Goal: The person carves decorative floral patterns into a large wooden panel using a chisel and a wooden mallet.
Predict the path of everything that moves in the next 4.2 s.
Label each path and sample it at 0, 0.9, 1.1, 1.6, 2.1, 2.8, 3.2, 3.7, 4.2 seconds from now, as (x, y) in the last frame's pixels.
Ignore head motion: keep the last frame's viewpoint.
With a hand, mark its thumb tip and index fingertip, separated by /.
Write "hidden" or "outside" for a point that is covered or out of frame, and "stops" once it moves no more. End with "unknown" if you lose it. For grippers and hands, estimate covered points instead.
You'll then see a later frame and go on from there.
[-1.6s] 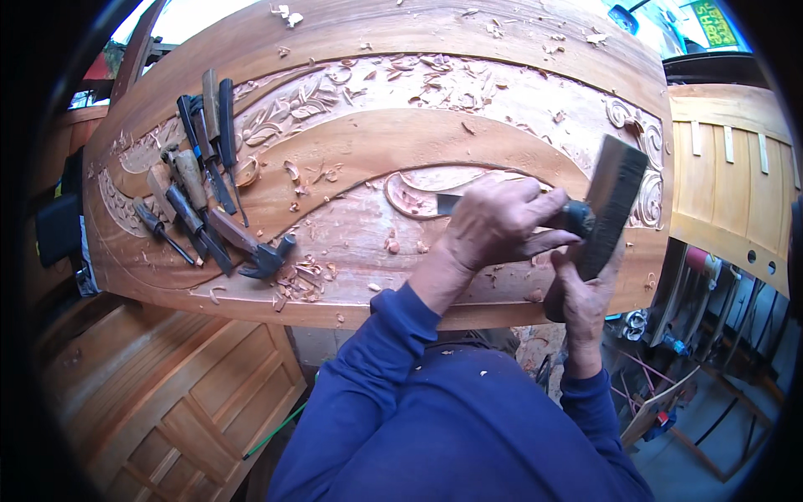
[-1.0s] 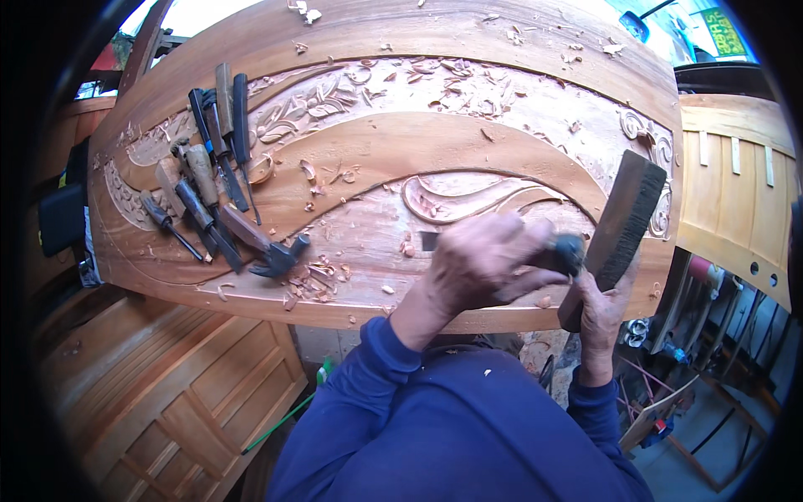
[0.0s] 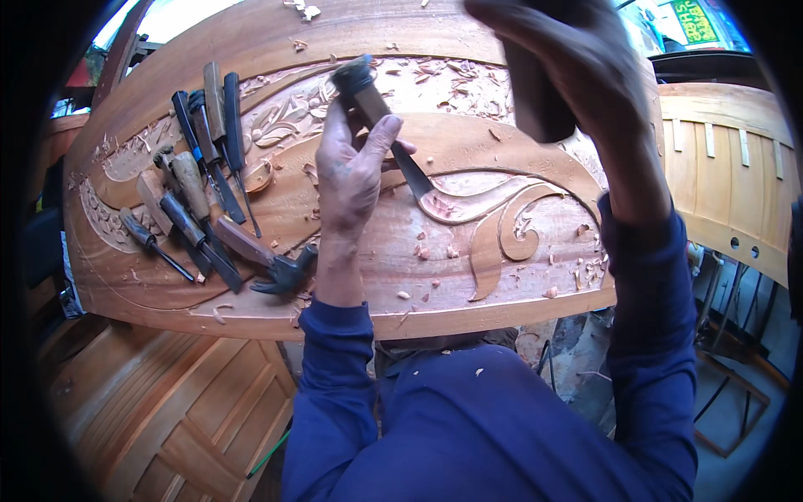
wide chisel with dark capped wooden handle: (383, 125) (399, 141) (375, 132) (386, 144) (377, 169) (344, 189) (378, 144) (384, 152) (377, 156)
dark wooden block mallet: (542, 56) (367, 31) (511, 34) (338, 28) (331, 110) (286, 122) (309, 106) (332, 93) hidden
left hand: (401, 116)/(380, 91) (409, 133)/(389, 114) (386, 126)/(367, 110) (403, 135)/(377, 117) (389, 158)/(352, 143) (357, 175)/(332, 166) (387, 131)/(366, 122) (392, 142)/(360, 131) (392, 148)/(359, 138)
right hand: (505, 25)/outside (431, 49)/(344, 16) (407, 35)/outside (395, 51)/(306, 19) (378, 85)/(296, 88) (342, 96)/(243, 83) (345, 39)/outside (391, 65)/(296, 63) (336, 52)/(248, 51)

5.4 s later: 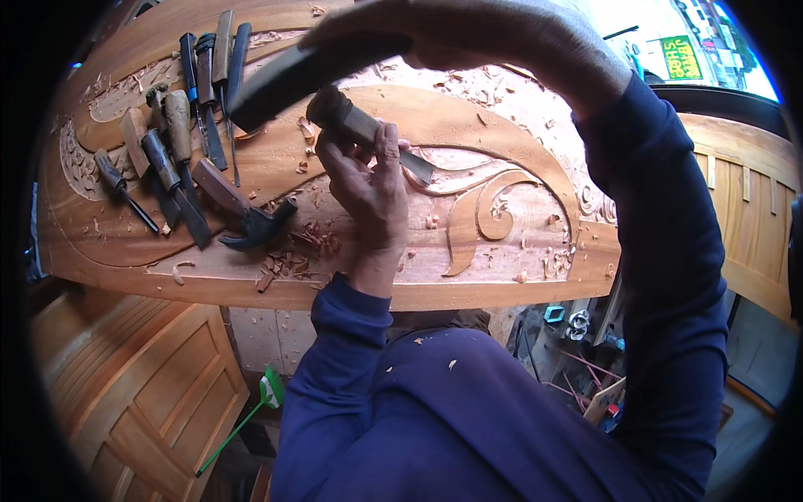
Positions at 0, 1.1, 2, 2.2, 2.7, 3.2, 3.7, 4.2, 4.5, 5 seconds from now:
wide chisel with dark capped wooden handle: (370, 132) (356, 141) (357, 168) (347, 160) (365, 151) (372, 151) (352, 154) (368, 156) (373, 160) (369, 164)
dark wooden block mallet: (336, 63) (307, 9) (304, 106) (273, 48) (295, 68) (309, 89) (274, 49) (281, 82) (282, 105) (273, 114)
left hand: (390, 128)/(350, 118) (368, 129)/(338, 124) (359, 150)/(330, 149) (356, 147)/(323, 145) (380, 143)/(341, 137) (382, 139)/(345, 132) (359, 142)/(329, 141) (383, 148)/(340, 143) (382, 149)/(345, 144) (385, 152)/(350, 149)
right hand: (388, 39)/(307, 31) (354, 31)/outside (349, 65)/(281, 75) (322, 38)/(256, 14) (361, 53)/(294, 66) (368, 59)/(311, 70) (331, 36)/(261, 13) (358, 59)/(302, 64) (327, 74)/(287, 83) (329, 75)/(315, 82)

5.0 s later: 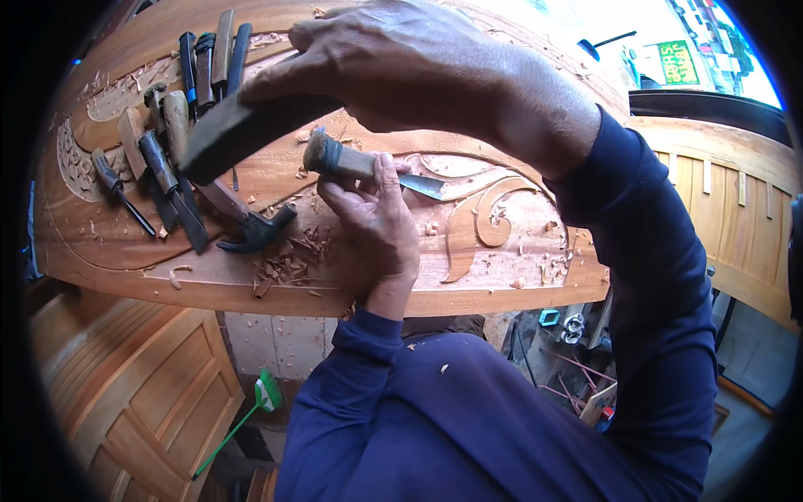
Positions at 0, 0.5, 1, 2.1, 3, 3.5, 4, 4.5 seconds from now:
wide chisel with dark capped wooden handle: (370, 169) (392, 215) (525, 241) (514, 202) (502, 196) (505, 202) (479, 213) (341, 289)
dark wooden block mallet: (276, 118) (388, 112) (596, 231) (569, 221) (558, 221) (562, 226) (535, 249) (566, 242)
left hand: (387, 158)/(351, 154) (384, 196)/(367, 174) (554, 259)/(566, 217) (538, 218)/(545, 183) (535, 221)/(543, 185) (536, 227)/(541, 192) (514, 251)/(513, 223) (369, 305)/(385, 267)
right hand: (334, 80)/(319, 87) (449, 123)/(401, 85) (574, 251)/(592, 228) (539, 253)/(578, 215) (530, 254)/(573, 217) (528, 258)/(572, 226) (507, 273)/(560, 242) (536, 268)/(584, 239)

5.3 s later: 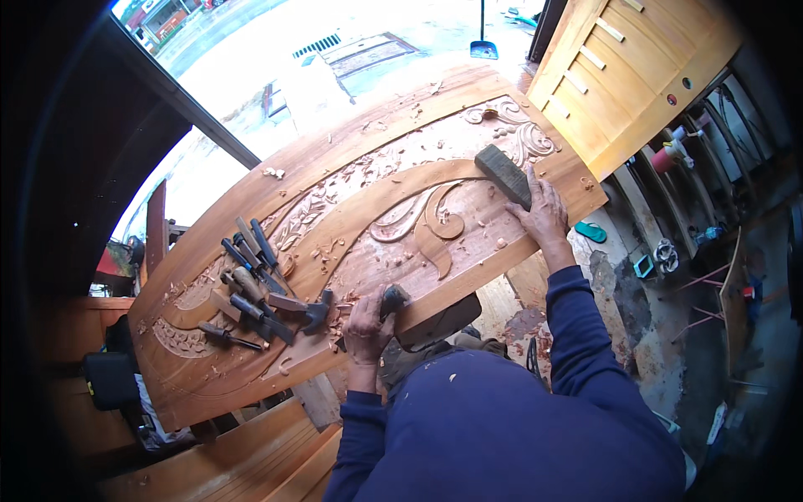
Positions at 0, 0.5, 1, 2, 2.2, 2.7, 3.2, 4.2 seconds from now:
wide chisel with dark capped wooden handle: (374, 316) (370, 314) (369, 311) (377, 314) (379, 315) (376, 318) (369, 315) (391, 265)
dark wooden block mallet: (509, 181) (527, 181) (522, 180) (530, 186) (530, 187) (521, 190) (512, 186) (510, 187)
left hand: (390, 315)/(383, 286) (388, 306)/(377, 284) (389, 303)/(375, 285) (396, 312)/(382, 285) (396, 315)/(382, 284) (391, 316)/(375, 288) (379, 310)/(357, 288) (396, 257)/(361, 263)
right hand: (509, 209)/(532, 164) (521, 211)/(547, 184) (519, 210)/(545, 184) (528, 216)/(552, 192) (529, 217)/(553, 192) (526, 224)/(546, 189) (523, 219)/(536, 181) (530, 220)/(528, 173)

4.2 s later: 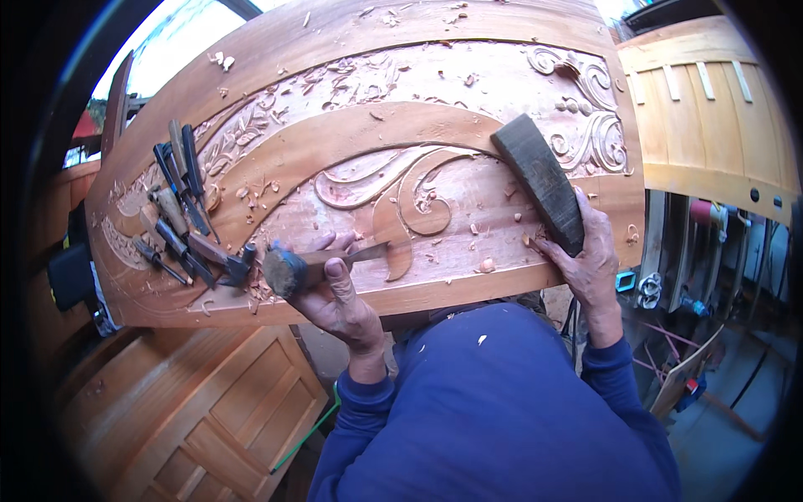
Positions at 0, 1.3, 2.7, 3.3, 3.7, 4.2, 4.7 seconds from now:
wide chisel with dark capped wooden handle: (324, 264) (364, 175) (375, 161) (389, 151) (406, 143) (418, 143) (444, 140)
dark wooden block mallet: (546, 188) (603, 159) (298, 54) (354, 32) (442, 2) (432, 49) (516, 18)
left hand: (331, 260)/(287, 244) (321, 152)/(323, 128) (349, 119)/(351, 120) (383, 101)/(378, 104) (408, 95)/(404, 97) (430, 92)/(428, 92) (465, 96)/(463, 96)
right hand: (545, 244)/(580, 189) (575, 232)/(595, 187) (377, 36)/(285, 28) (425, 44)/(343, 4) (449, 47)/outside (489, 60)/(444, 19) (518, 69)/(501, 15)

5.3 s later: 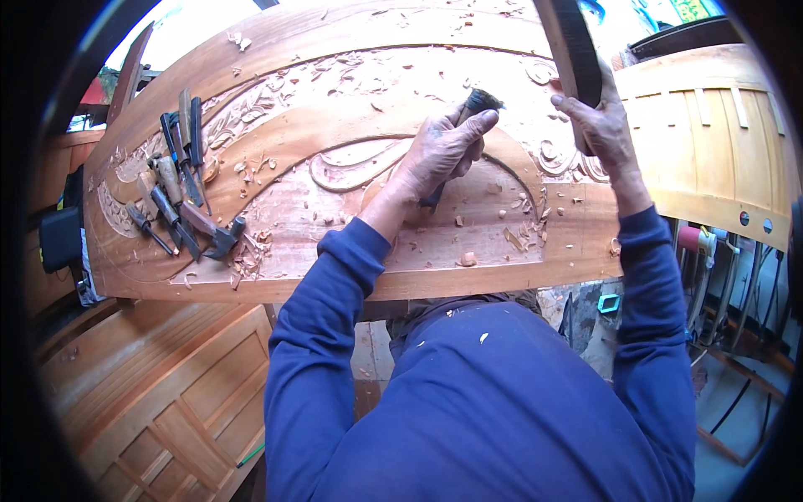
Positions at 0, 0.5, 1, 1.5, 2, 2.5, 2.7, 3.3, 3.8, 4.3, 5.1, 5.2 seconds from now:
wide chisel with dark capped wooden handle: (457, 147) (472, 170) (481, 179) (354, 142) (378, 132) (368, 138) (371, 138) (384, 134) (408, 125) (432, 128) (455, 144) (457, 151)
dark wooden block mallet: (575, 56) (551, 143) (560, 189) (580, 229) (582, 158) (563, 90) (516, 65) (407, 47) (471, 29) (492, 54) (554, 73) (519, 111)
left hand: (493, 114)/(496, 118) (519, 148)/(513, 160) (526, 164)/(526, 171) (321, 97)/(344, 86) (360, 86)/(374, 81) (343, 98)/(357, 89) (355, 99)/(357, 96) (390, 87)/(386, 87) (426, 85)/(420, 84) (460, 94)/(459, 91) (497, 115)/(490, 127) (499, 121)/(494, 133)
right hand: (553, 110)/(562, 62) (558, 190)/(574, 140) (543, 237)/(582, 193) (542, 262)/(581, 236) (544, 225)/(584, 176) (524, 166)/(564, 99) (471, 114)/(497, 27) (475, 64)/(415, 18) (485, 75)/(464, 25) (522, 96)/(508, 42) (547, 132)/(561, 80) (540, 159)/(544, 104)

